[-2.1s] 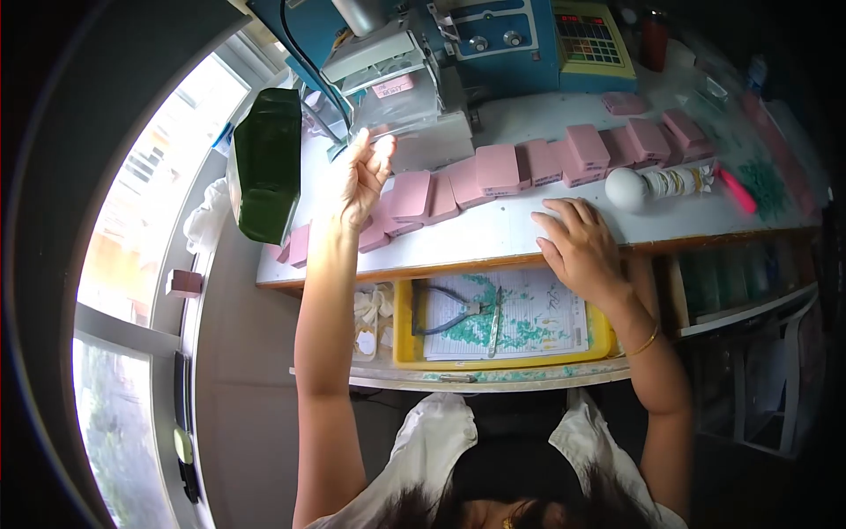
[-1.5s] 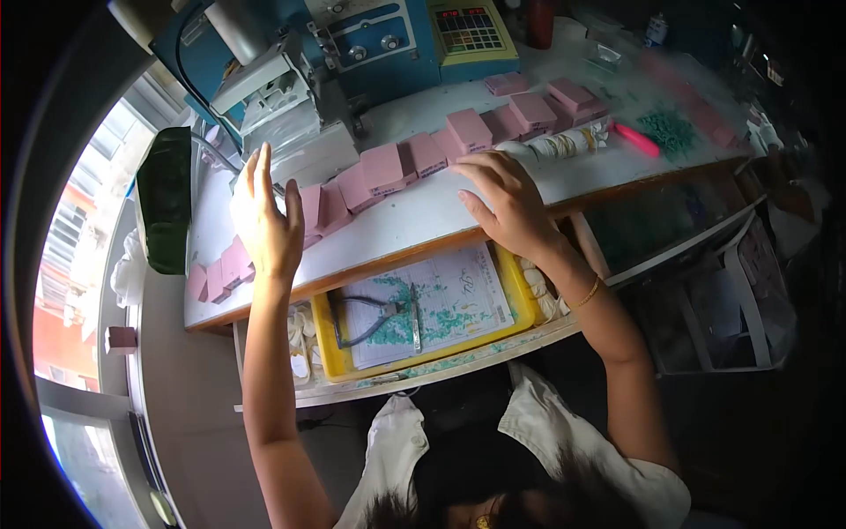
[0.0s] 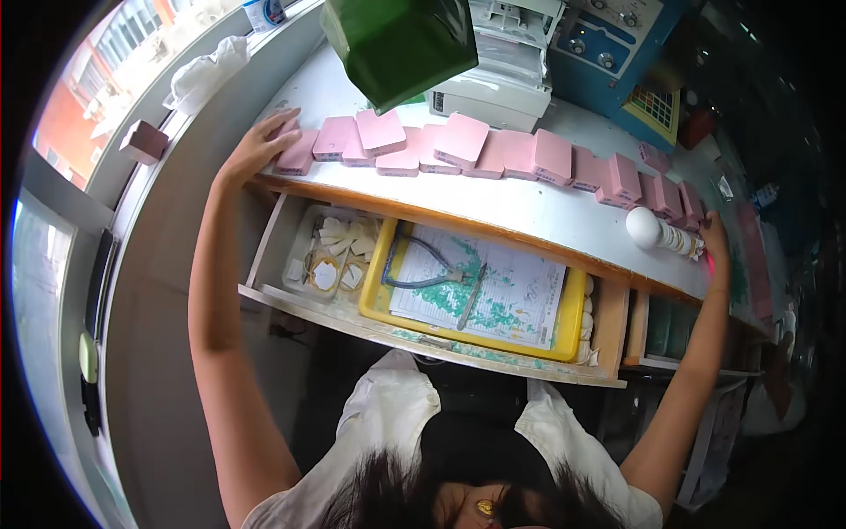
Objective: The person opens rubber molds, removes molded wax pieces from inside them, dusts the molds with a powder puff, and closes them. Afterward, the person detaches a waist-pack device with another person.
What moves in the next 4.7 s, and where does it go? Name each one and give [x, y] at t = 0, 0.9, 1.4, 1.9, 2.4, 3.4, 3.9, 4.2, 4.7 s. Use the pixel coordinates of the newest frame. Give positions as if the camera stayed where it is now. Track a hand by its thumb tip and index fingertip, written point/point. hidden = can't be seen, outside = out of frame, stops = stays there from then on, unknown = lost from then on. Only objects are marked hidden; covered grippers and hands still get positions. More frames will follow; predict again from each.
pink rubber mold: [691, 204] [571, 230] [567, 222] [564, 231] [507, 219] [475, 248] [476, 251] [486, 273] [480, 219]
green wax piece: hidden hidden hidden [563, 230] [519, 221] [489, 248] [498, 270] [501, 255] [520, 258]
left hand: [299, 142]/[298, 110] [445, 207]/[473, 170] [516, 257]/[560, 241] [534, 243]/[546, 264] [533, 259]/[535, 245] [480, 187]/[518, 235] [486, 199]/[513, 235] [517, 225]/[531, 246] [503, 222]/[526, 182]
right hand: [701, 219]/[708, 213] [575, 232]/[585, 210] [567, 232]/[573, 222] [587, 227]/[610, 188] [545, 248]/[546, 232] [507, 260]/[508, 262] [508, 274]/[513, 271] [525, 266]/[520, 250] [544, 269]/[543, 264]

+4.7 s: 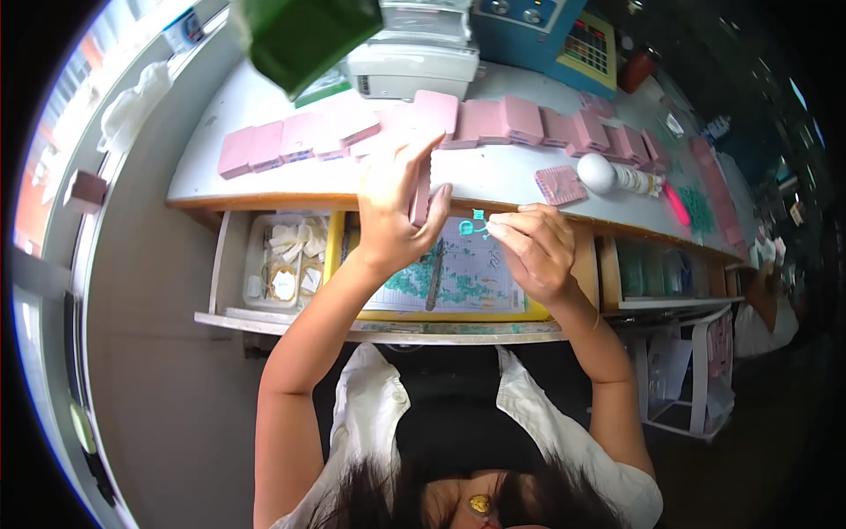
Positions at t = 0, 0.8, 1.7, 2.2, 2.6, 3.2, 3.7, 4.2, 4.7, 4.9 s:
white powder puff: [616, 177] [616, 177] [543, 231] [568, 246] [746, 321] [568, 251] [614, 175] [620, 186] stops
pink rubber mold: [422, 192] [530, 214] [466, 247] [502, 169] stops
pink rubber mold half: [560, 185] [560, 185] [560, 185] [560, 185] [557, 210] [508, 211] [438, 181] [426, 192] [431, 198] [388, 170]
left hand: [448, 192]/[465, 146] [477, 202]/[507, 173] [463, 208]/[484, 236] [521, 170]/[514, 151] [564, 221]/[575, 207] [505, 167]/[529, 178] [406, 133]/[455, 146] [398, 136]/[421, 162] [420, 153]/[428, 170] [410, 180]/[413, 139]
right hand: [501, 231]/[498, 226] [643, 195]/[652, 173] [572, 257]/[578, 240] [554, 277]/[562, 260] [718, 303]/[731, 282] [560, 299]/[570, 275] [622, 194]/[636, 175] [435, 222]/[464, 207] [442, 232]/[453, 224] [467, 245]/[475, 212]

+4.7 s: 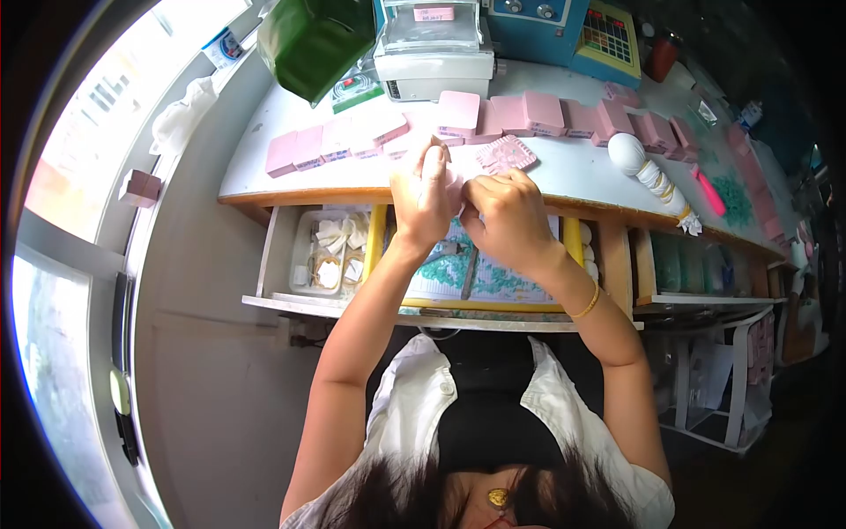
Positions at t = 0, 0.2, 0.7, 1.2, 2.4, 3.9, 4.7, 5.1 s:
clear plastic plate: [431, 33] [431, 33] [431, 33] [432, 32] [213, 228] [449, 91] [510, 199] [500, 224]
pink rubber mold: [432, 15] [432, 15] [432, 15] [431, 14] [258, 153] stops
pink rubber mold: [506, 156] [506, 156] [538, 153] [563, 164] [539, 164] [465, 30] [532, 158] [527, 191]
pink rubber mold half: [452, 188] [414, 165] hidden hidden hidden hidden hidden hidden
left hand: [435, 146]/[446, 161] [434, 172]/[435, 135] [523, 162]/[517, 135] [416, 48]/[433, 63] [179, 257]/[190, 268] [400, 127]/[440, 139] [472, 259]/[494, 255] [467, 280]/[487, 269]
right hand: [464, 219]/[474, 211] [489, 231]/[495, 200] [550, 159]/[553, 154] [559, 158]/[568, 147] [540, 180]/[553, 149] [541, 183]/[548, 152] [527, 209]/[547, 158] [514, 233]/[539, 198]

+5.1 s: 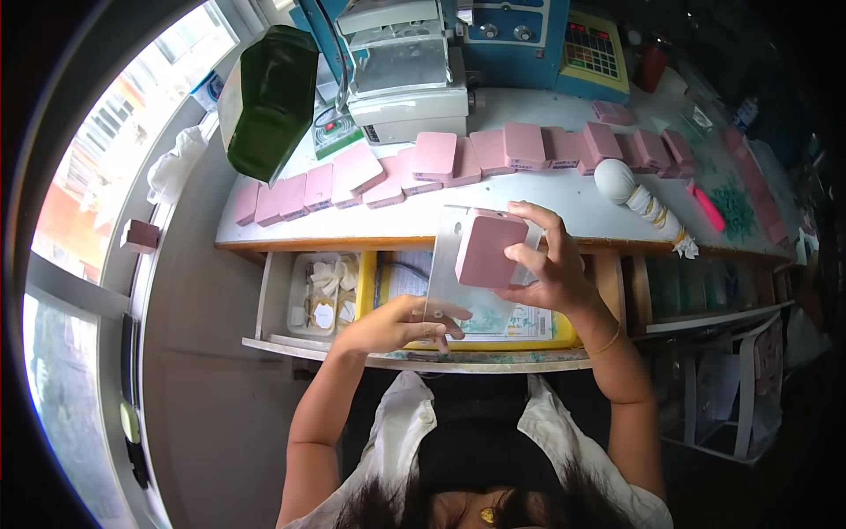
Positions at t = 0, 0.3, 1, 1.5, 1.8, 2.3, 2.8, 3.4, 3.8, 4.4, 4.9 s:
clear plastic plate: [478, 271] [447, 222] [400, 72] stops
pink rubber mold: [490, 249] [448, 163] [398, 52] hidden hidden hidden hidden hidden hidden hidden hidden
pink rubber mold: [677, 149] [677, 149] [677, 149] [677, 149] [679, 150] [630, 150] [525, 217] [523, 221] [487, 232] [461, 243] [453, 262]
pink rubber mold half: hidden hidden hidden hidden hidden hidden hidden [565, 179] [566, 199] stops
green wax piece: hidden hidden hidden hidden hidden hidden hidden [522, 221] [486, 235] [457, 244] [449, 264]
left hand: [447, 329]/[468, 316] [397, 264]/[436, 264] [359, 88]/[381, 96] [393, 104]/[404, 113] [432, 150]/[404, 92] [461, 174]/[437, 101] [480, 259]/[499, 227] [496, 262]/[514, 234] [493, 254]/[502, 265] [426, 231]/[481, 197] [425, 206]/[477, 240]
right hand: [491, 282]/[511, 248] [527, 222]/[532, 175] [520, 224]/[518, 199] [539, 215]/[541, 191] [681, 153]/[687, 143] [635, 130]/[650, 146] [529, 249]/[536, 223] [580, 169]/[584, 157] [508, 265]/[511, 215] [500, 249]/[490, 235] [469, 275]/[472, 272]

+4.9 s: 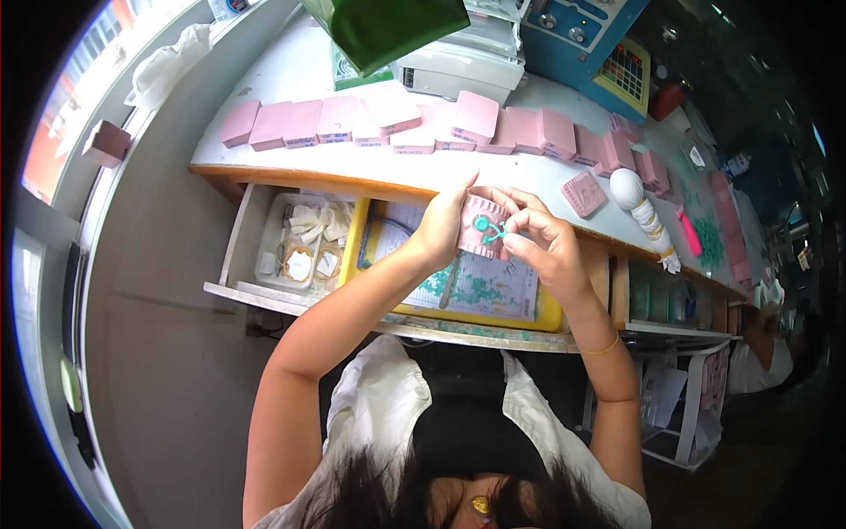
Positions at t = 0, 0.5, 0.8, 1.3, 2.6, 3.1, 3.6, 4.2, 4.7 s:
white powder puff: [640, 209] [640, 209] [640, 209] [640, 209] [600, 245] [560, 274] [692, 320] [610, 285] [560, 180]
pink rubber mold: [484, 226] [477, 223] [489, 241] [478, 191] [496, 258] [536, 182] [529, 176] stops
pink rubber mold half: [583, 194] [583, 194] [583, 194] [583, 194] [583, 194] [583, 194] [598, 238] [542, 232] [476, 172]
green wax piece: [486, 227] [491, 248] [496, 230] [549, 222] hidden hidden hidden hidden hidden
left hand: [473, 163]/[514, 209] [476, 169]/[504, 196] [510, 196]/[525, 214] [482, 193]/[491, 158] [500, 219]/[520, 252] [548, 168]/[546, 158] [595, 250]/[606, 245] [534, 184]/[565, 207] [484, 167]/[478, 145]
right hand: [507, 242]/[507, 240] [503, 249]/[504, 250] [520, 238]/[518, 224] [579, 232]/[582, 224] [605, 281]/[617, 260] [564, 296]/[575, 275] [655, 322]/[676, 305] [612, 308]/[621, 286] [569, 201]/[567, 154]

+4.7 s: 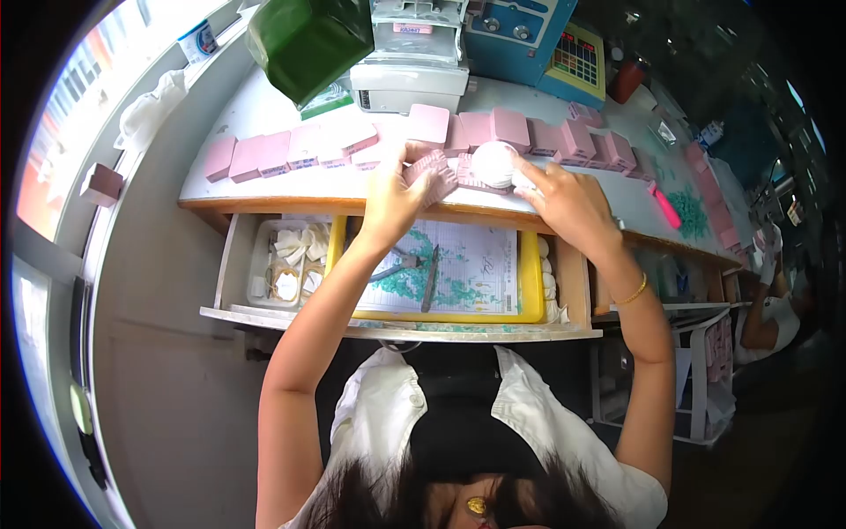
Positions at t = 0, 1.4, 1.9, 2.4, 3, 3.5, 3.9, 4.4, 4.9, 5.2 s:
clear plastic plate: [411, 44] [411, 44] [411, 44] [416, 51] [263, 186] [465, 249] [483, 232] [421, 81] [423, 46] [422, 45]
white powder puff: [516, 173] [611, 192] stops
pink rubber mold: [412, 28] [412, 28] [412, 28] [412, 29] [264, 144] stops
pink rubber mold: [476, 175] [444, 179] [501, 178] [520, 187] [506, 182] [483, 200] [495, 188] [405, 47] [414, 27] hidden
left hand: [436, 171]/[429, 152] [449, 195]/[442, 168] [493, 198]/[482, 166] [372, 66]/[382, 75] [214, 217]/[226, 237] [423, 291]/[442, 284] [445, 276]/[461, 271] [343, 112]/[367, 128] [370, 56]/[390, 66] [382, 53]/[395, 68]
right hand: [524, 191]/[514, 147] [526, 178]/[524, 157] [518, 188]/[529, 155] [535, 205]/[538, 193] [504, 203]/[522, 181] [490, 225]/[513, 194] [503, 224]/[519, 180] [503, 206]/[517, 167] stops

